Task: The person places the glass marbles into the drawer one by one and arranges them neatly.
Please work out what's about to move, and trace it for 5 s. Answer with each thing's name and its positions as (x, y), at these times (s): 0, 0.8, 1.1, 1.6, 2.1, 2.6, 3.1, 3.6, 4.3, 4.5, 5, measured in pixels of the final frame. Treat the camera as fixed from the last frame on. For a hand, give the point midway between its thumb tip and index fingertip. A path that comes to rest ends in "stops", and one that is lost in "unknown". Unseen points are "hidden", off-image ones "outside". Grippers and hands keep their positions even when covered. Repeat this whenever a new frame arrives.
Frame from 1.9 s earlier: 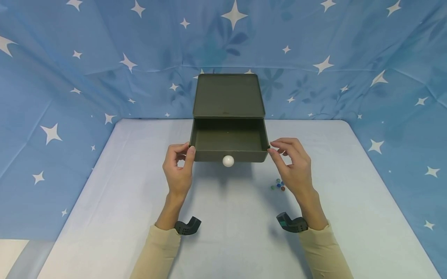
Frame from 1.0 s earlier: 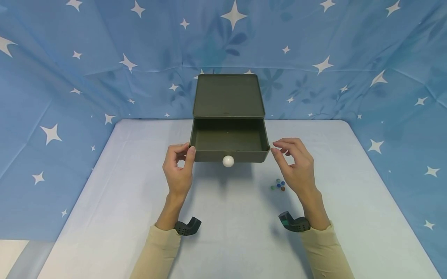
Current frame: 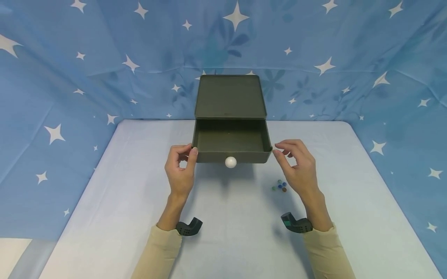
right hand: (279, 150) (282, 153) (283, 155) (283, 159) (284, 162) (284, 165) (284, 167) (285, 171) (287, 172) (287, 173) (286, 177)

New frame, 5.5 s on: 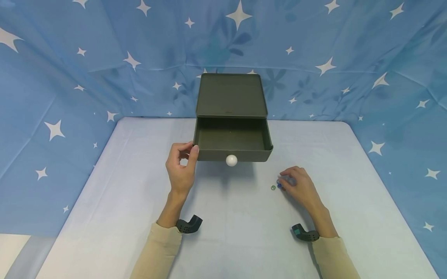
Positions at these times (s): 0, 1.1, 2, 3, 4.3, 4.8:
pale green glass marble: (278, 181) (279, 180) (280, 178) (282, 170) (282, 157) (281, 150)
right hand: (284, 179) (285, 180) (285, 177) (287, 172) (287, 158) (284, 152)

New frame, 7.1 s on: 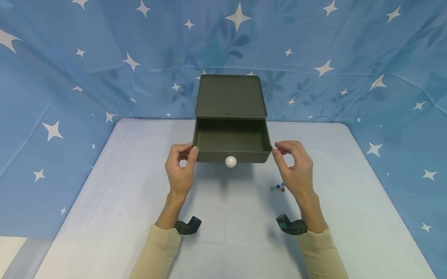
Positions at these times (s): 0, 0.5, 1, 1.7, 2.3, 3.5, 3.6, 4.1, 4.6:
right hand: (278, 148) (282, 148) (285, 152) (289, 157) (294, 169) (293, 178) (293, 180) (290, 182) (290, 184)

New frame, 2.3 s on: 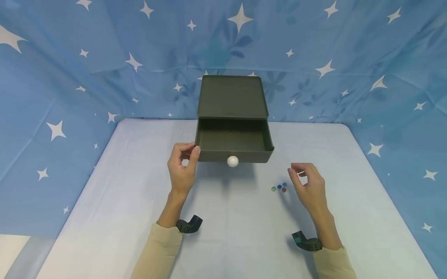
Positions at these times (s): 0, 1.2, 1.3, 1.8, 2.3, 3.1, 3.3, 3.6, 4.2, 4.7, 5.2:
light blue glass marble: (284, 184) (284, 184) (284, 184) (284, 184) (286, 184) (286, 183) (287, 182) (288, 181) (289, 179) (290, 175) (290, 171)
right hand: (296, 169) (295, 178) (294, 179) (291, 182) (292, 184) (292, 184) (292, 184) (293, 183) (294, 181) (295, 177) (295, 174)

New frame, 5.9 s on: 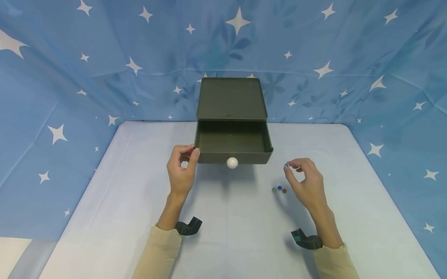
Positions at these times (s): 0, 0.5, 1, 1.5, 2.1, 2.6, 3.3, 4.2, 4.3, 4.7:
light blue glass marble: (287, 165) (285, 161) (282, 154) (275, 150) (271, 149) (270, 149) hidden hidden hidden hidden
right hand: (292, 167) (290, 163) (286, 157) (279, 153) (275, 151) (275, 151) (276, 152) (283, 153) (284, 153) (288, 156)

